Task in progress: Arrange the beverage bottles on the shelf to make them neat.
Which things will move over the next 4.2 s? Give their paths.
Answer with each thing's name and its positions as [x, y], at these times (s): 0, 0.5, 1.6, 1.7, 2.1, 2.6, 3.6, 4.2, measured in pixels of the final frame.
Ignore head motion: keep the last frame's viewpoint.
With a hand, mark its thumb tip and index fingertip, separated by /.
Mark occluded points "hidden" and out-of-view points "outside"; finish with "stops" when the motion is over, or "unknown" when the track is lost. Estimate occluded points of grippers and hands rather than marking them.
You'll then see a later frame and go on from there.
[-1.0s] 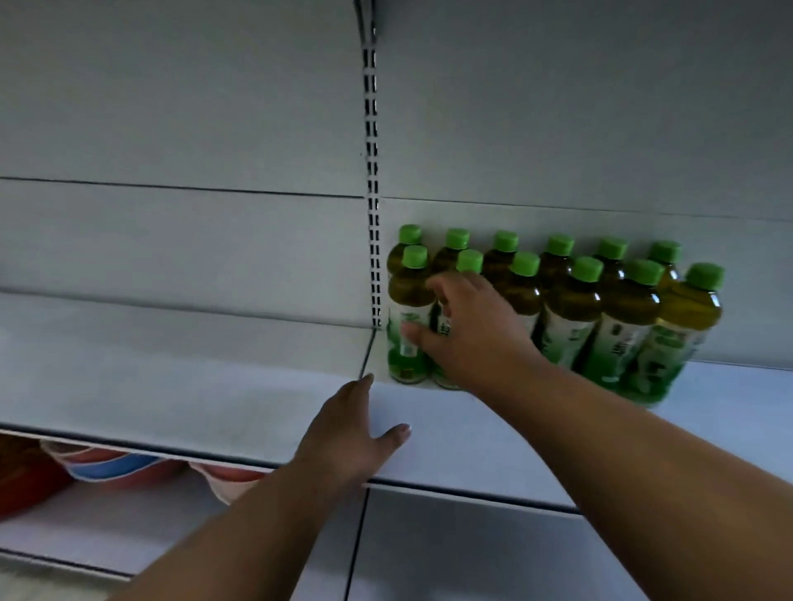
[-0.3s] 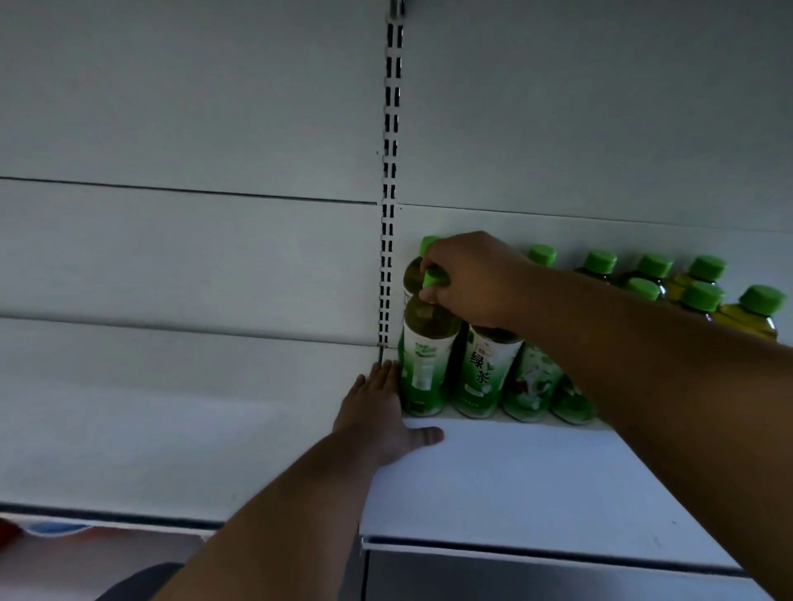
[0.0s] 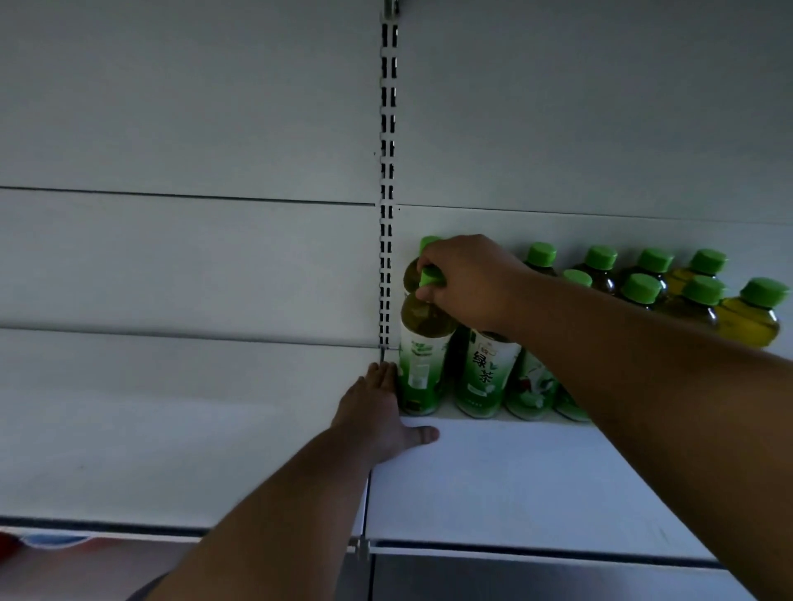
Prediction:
green tea bottle with green cap: [424, 347] [460, 366] stops
green tea bottle with green cap: [534, 378] [534, 378] [565, 353] [564, 352] [550, 349] [556, 366] stops
green tea bottle with green cap: [571, 401] [571, 401] [571, 401] [571, 401] [571, 401] [616, 352] [621, 359] [621, 359]
green tea bottle with green cap: [691, 310] [691, 310] [691, 310] [691, 310] [691, 310] [691, 310] [704, 355] [679, 355]
left hand: [439, 429]/[393, 354] [446, 406]/[405, 325] [514, 288]/[478, 223] [527, 275]/[505, 223] [520, 308]/[510, 228] [536, 320]/[529, 224] [640, 280]/[597, 225] [662, 285]/[614, 236]
right hand: [414, 287]/[423, 274] [454, 269]/[461, 240] [547, 270]/[546, 242] [564, 282]/[560, 249] [558, 292]/[555, 274] [606, 278]/[606, 234] [685, 283]/[679, 247] [678, 301]/[664, 274]

